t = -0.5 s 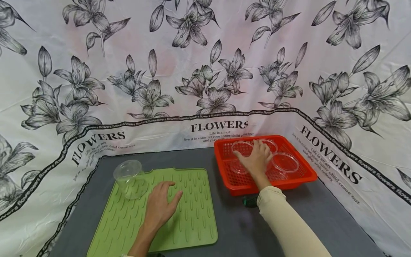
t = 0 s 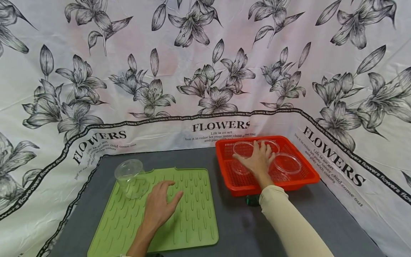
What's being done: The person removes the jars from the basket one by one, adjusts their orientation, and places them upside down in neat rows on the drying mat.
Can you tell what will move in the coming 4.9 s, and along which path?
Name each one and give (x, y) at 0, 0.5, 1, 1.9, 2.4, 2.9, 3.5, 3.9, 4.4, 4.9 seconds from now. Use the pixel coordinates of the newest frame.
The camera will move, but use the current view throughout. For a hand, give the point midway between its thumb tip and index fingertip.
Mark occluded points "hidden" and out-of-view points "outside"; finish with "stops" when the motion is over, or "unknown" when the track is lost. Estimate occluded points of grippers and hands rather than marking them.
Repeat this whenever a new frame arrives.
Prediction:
clear plastic jar: (242, 157) (242, 157) (242, 157) (242, 152) (242, 153) (238, 152) (239, 152) (234, 154) (218, 165) (205, 182)
left hand: (183, 187) (180, 187) (180, 187) (182, 185) (185, 185) (183, 184) (184, 179) (185, 178) (192, 174) (201, 181)
right hand: (248, 147) (248, 149) (247, 149) (245, 145) (246, 145) (242, 145) (243, 143) (239, 145) (222, 157) (208, 175)

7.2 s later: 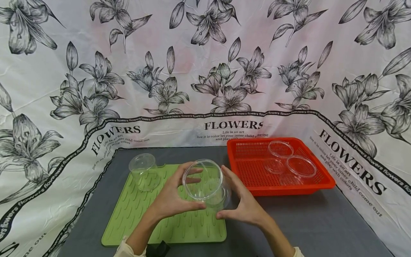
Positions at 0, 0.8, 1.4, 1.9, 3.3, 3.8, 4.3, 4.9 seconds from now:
clear plastic jar: (207, 186) (207, 188) (206, 188) (208, 188) (206, 196) (204, 197) stops
left hand: (205, 182) (204, 186) (201, 185) (196, 184) (211, 196) (210, 196) (206, 195) (205, 194)

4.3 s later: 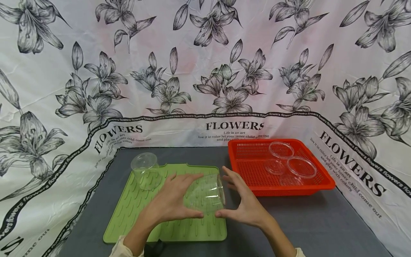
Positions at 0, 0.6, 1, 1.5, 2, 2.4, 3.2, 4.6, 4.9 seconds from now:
clear plastic jar: (204, 195) (205, 193) (204, 193) (205, 191) (205, 186) (203, 184) (200, 176) (184, 169) (183, 168)
left hand: (207, 193) (206, 193) (204, 193) (203, 192) (197, 188) (189, 189) (172, 193) (165, 201) (159, 200)
right hand: (222, 189) (223, 188) (221, 186) (218, 186) (216, 181) (214, 178) (208, 168) (189, 160) (189, 159)

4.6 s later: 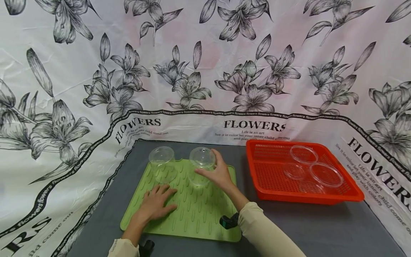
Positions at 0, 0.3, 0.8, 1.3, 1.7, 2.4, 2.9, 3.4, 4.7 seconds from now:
clear plastic jar: (202, 166) (201, 165) (200, 164) (199, 165) (194, 166) stops
left hand: (180, 196) (175, 195) (160, 189) (160, 189) (160, 189) (160, 189) (161, 189) (161, 190) (168, 190)
right hand: (207, 158) (206, 157) (206, 156) (204, 156) (199, 158) (198, 158) (202, 158) (209, 155) (231, 148)

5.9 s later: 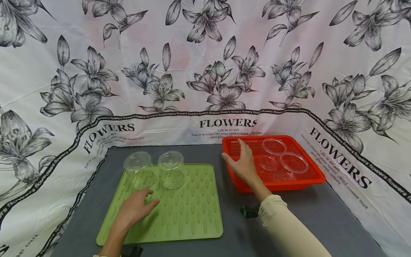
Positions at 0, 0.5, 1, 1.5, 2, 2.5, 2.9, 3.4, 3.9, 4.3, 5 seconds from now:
right hand: (234, 146) (241, 146) (254, 147) (272, 145) (290, 149) (296, 153) (297, 158) (296, 163) (296, 162) (296, 160) (295, 153)

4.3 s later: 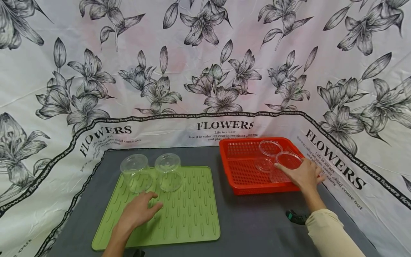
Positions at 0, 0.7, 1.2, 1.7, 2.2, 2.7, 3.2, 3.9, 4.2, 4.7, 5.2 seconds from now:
clear plastic jar: (285, 168) (285, 164) (282, 163) (278, 162) (272, 158) (269, 157) (262, 156) (254, 157) (248, 159) (235, 167) (220, 177)
left hand: (164, 200) (164, 201) (165, 201) (168, 200) (172, 198) (180, 192) (184, 187) (191, 179) (193, 176) (199, 174) (204, 175)
right hand: (292, 162) (291, 154) (288, 153) (283, 151) (278, 146) (273, 145) (266, 145) (257, 146) (252, 147) (237, 156) (221, 168)

